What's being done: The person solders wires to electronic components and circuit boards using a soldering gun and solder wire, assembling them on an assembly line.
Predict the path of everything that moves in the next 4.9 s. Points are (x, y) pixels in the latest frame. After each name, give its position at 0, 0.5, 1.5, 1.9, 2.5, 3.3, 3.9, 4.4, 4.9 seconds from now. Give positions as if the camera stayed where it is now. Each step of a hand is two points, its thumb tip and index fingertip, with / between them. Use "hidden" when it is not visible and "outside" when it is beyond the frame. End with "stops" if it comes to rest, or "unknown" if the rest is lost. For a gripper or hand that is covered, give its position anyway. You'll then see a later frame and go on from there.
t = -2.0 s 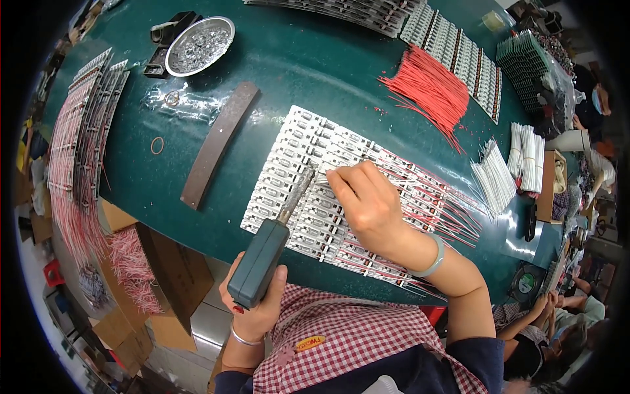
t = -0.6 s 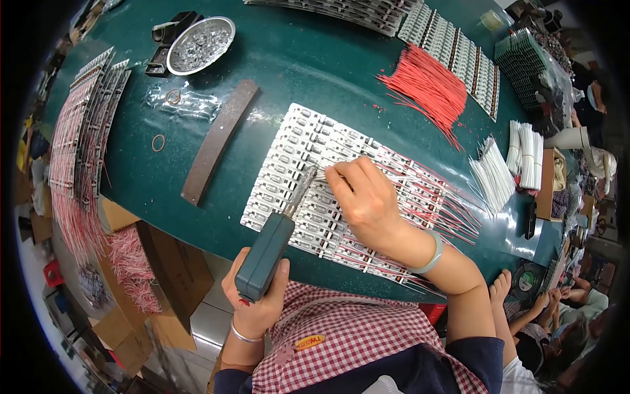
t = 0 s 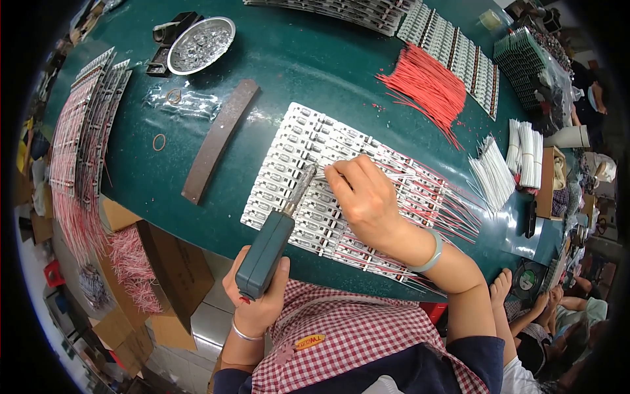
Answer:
dark green soldering gun: (273, 237) (263, 244) (269, 247) (261, 252) (264, 256) (257, 262) (264, 263) (255, 270) (258, 271)
bunch of white wires: (324, 168) (323, 169) (319, 176) (318, 178) (316, 185) (315, 186) (312, 193) (312, 195) (309, 202)
left hand: (283, 260)/(273, 251) (277, 264)/(265, 252) (281, 270)/(271, 261) (276, 275)/(263, 261) (276, 278)/(264, 266) (273, 282)/(262, 269) (277, 282)/(266, 271) (273, 289)/(261, 278) (272, 291)/(261, 280)
right hand: (340, 190)/(333, 168) (339, 190)/(334, 170) (337, 199)/(326, 174) (337, 200)/(330, 176) (335, 205)/(323, 184) (334, 206)/(326, 185) (331, 214)/(320, 192) (330, 214)/(321, 194) (329, 219)/(316, 201)

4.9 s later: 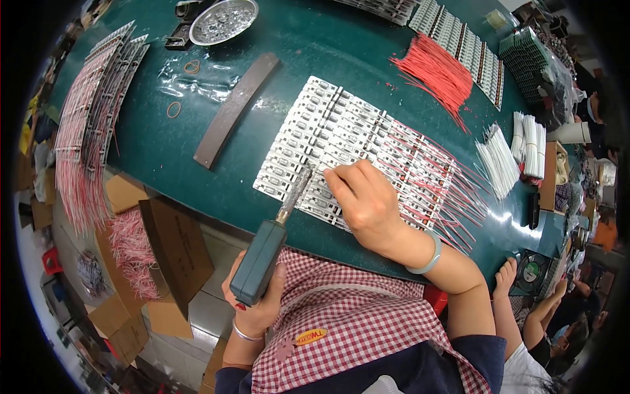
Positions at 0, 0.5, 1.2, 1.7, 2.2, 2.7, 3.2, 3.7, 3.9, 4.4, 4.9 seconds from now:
dark green soldering gun: (266, 244) (272, 244) (271, 244) (257, 252) (261, 253) (260, 253) (234, 250) (217, 207) (254, 158) (265, 157) (205, 229)
left hand: (279, 266)/(269, 253) (282, 266)/(273, 258) (282, 263)/(273, 254) (275, 273)/(262, 260) (275, 274)/(265, 262) (278, 274)/(267, 265) (253, 268)/(240, 252) (249, 245)/(220, 221) (249, 233)/(223, 219) (250, 237)/(225, 222) (236, 255)/(223, 240)
right hand: (341, 192)/(329, 171) (337, 193)/(329, 172) (335, 191)/(330, 172) (336, 192)/(330, 171) (336, 199)/(327, 180) (332, 200)/(327, 179) (378, 159)/(370, 144) (460, 163)/(463, 162) (463, 157)/(465, 154) (468, 147)/(472, 143) (358, 182)/(356, 174)

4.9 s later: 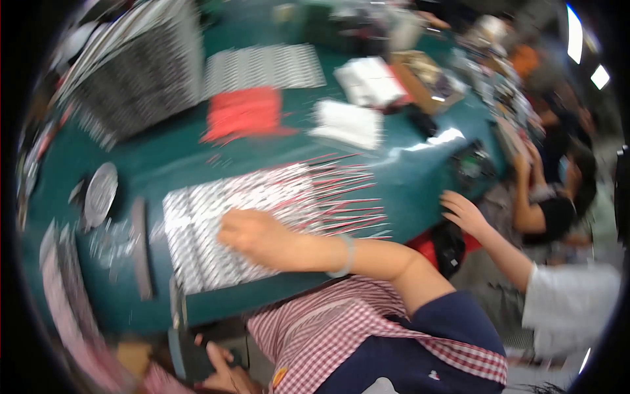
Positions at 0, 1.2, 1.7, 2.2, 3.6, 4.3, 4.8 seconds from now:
dark green soldering gun: (179, 340) (229, 337) (232, 334) (232, 343) (229, 351) (165, 292) hidden
left hand: (210, 345)/(197, 341) (247, 345)/(235, 343) (247, 343)/(236, 342) (249, 349)/(237, 346) (248, 354)/(231, 350) (200, 329)/(179, 326) (186, 321)/(156, 325)
right hand: (237, 244)/(229, 240) (238, 270)/(222, 266) (237, 271)/(221, 267) (236, 273)/(222, 267) (236, 275)/(225, 272) (217, 143)/(220, 139) (214, 138)/(215, 133)

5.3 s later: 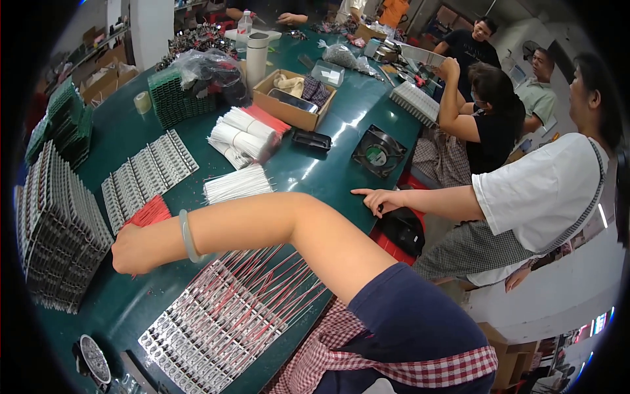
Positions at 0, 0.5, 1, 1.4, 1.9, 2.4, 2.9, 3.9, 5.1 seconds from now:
dark green soldering gun: hidden hidden hidden hidden hidden (189, 392) (192, 380) (187, 378) (193, 379)
bunch of red wires: (136, 252) (138, 252) (136, 263) (138, 265) (154, 281) (175, 300) (174, 305) hidden (176, 309)
left hand: outside outside outside outside outside (210, 393)/outside (210, 382)/(204, 383) (206, 380)/(198, 381) (211, 383)/(202, 385)
right hand: (140, 264)/(138, 262) (156, 276)/(152, 275) (161, 283)/(155, 280) (165, 287)/(156, 283) (167, 304)/(162, 300) (176, 312)/(162, 316) (178, 316)/(162, 318) unknown

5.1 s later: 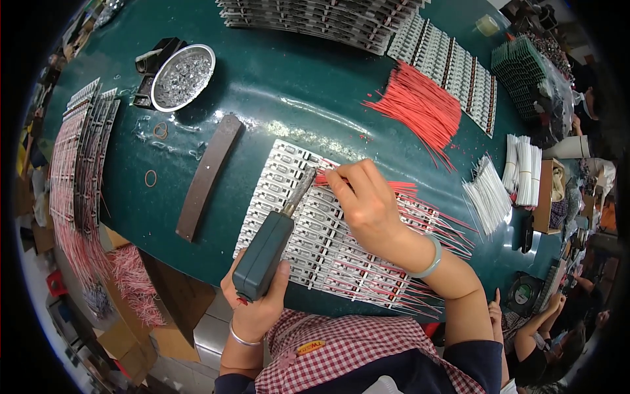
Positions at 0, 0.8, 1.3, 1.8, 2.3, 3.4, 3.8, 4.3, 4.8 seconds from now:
dark green soldering gun: (272, 237) (256, 249) (267, 247) (256, 254) (261, 257) (258, 261) (259, 266) (266, 264) (251, 271)
bunch of red wires: (362, 183) (364, 187) (359, 191) (358, 194) (357, 197) (355, 200) (353, 207) stops
left hand: (285, 264)/(272, 252) (275, 272)/(260, 258) (280, 271)/(267, 259) (273, 278)/(260, 264) (275, 280)/(262, 267) (273, 284)/(260, 269) (272, 287)/(259, 275) (277, 287)/(265, 277) (268, 292)/(254, 278)

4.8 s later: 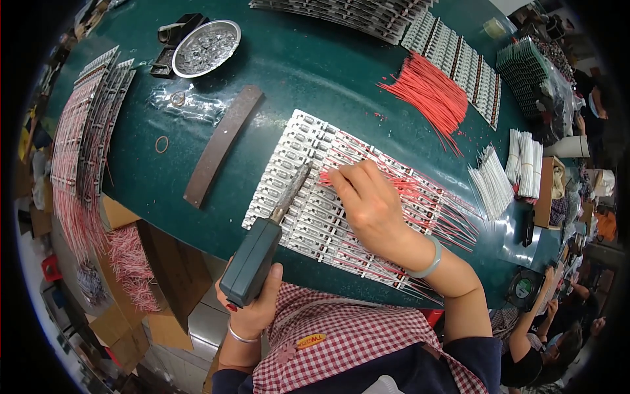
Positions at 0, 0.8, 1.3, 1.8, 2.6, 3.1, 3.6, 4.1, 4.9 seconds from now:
dark green soldering gun: (259, 243) (267, 245) (258, 254) (268, 252) (258, 262) (266, 261) (254, 268) (261, 269) (254, 276)
bunch of red wires: (365, 182) (361, 188) (359, 195) (357, 195) (353, 200) (353, 200) (353, 201) (349, 208) (349, 212)
left hand: (276, 266)/(261, 250) (281, 271)/(269, 260) (273, 274)/(259, 260) (280, 276)/(267, 265) (272, 283)/(260, 269) (276, 283)/(265, 273) (270, 286)/(258, 274) (272, 290)/(262, 278) (268, 296)/(257, 284)
right hand: (346, 196)/(335, 171) (338, 202)/(332, 178) (336, 208)/(330, 186) (336, 209)/(329, 188) (333, 217)/(325, 194) (332, 217)/(325, 196) (333, 217)/(323, 196) (326, 223)/(320, 204) (325, 225)/(319, 208)

